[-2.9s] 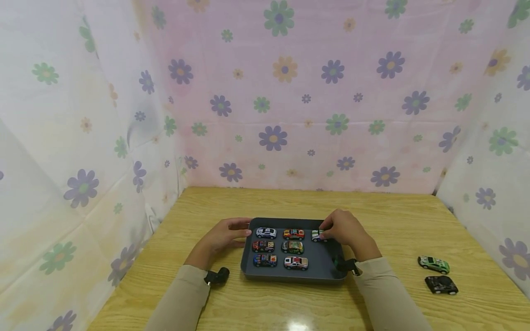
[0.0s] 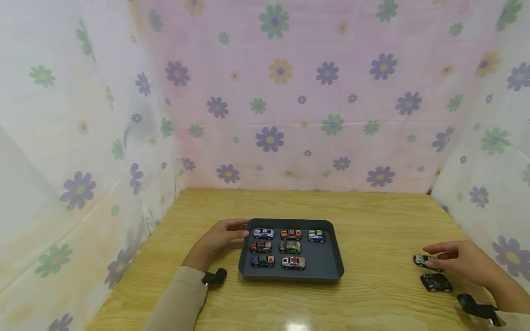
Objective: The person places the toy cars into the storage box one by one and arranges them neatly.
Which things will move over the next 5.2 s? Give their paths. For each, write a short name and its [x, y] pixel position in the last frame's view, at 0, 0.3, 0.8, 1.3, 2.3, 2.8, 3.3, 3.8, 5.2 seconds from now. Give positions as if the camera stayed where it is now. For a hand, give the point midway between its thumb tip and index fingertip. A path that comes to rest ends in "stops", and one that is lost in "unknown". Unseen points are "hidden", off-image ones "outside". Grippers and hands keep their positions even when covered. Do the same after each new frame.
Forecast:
bright green toy car: [427, 262] [426, 261] [426, 261] [415, 258] [388, 246] [372, 233] [352, 222] [336, 218] [316, 243]
right hand: [419, 254] [418, 257] [417, 258] [407, 255] [380, 245] [365, 232] [346, 221] [332, 219] [309, 242]

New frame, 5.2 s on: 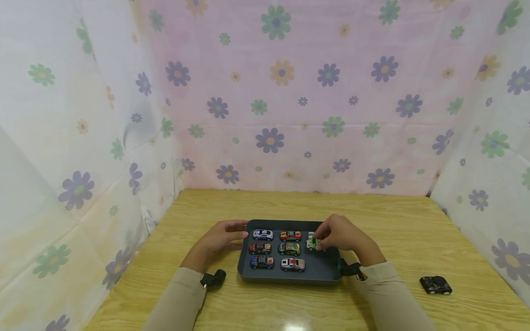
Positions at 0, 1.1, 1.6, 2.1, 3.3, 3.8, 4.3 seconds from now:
right hand: [308, 244] [309, 249] [309, 249] [309, 247] [369, 247] [408, 261] [426, 279]

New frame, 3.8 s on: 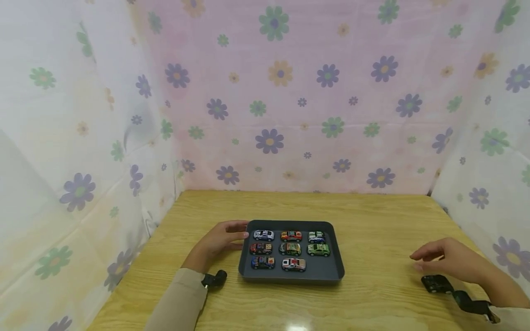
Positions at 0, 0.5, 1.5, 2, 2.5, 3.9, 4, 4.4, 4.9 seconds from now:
black toy car: [436, 283] [435, 284] [418, 276] [395, 269] [380, 257] [333, 242] [331, 244] [325, 252] hidden
right hand: [409, 261] [427, 279] [409, 274] [386, 267] [372, 256] [329, 240] [326, 241] [318, 251] unknown

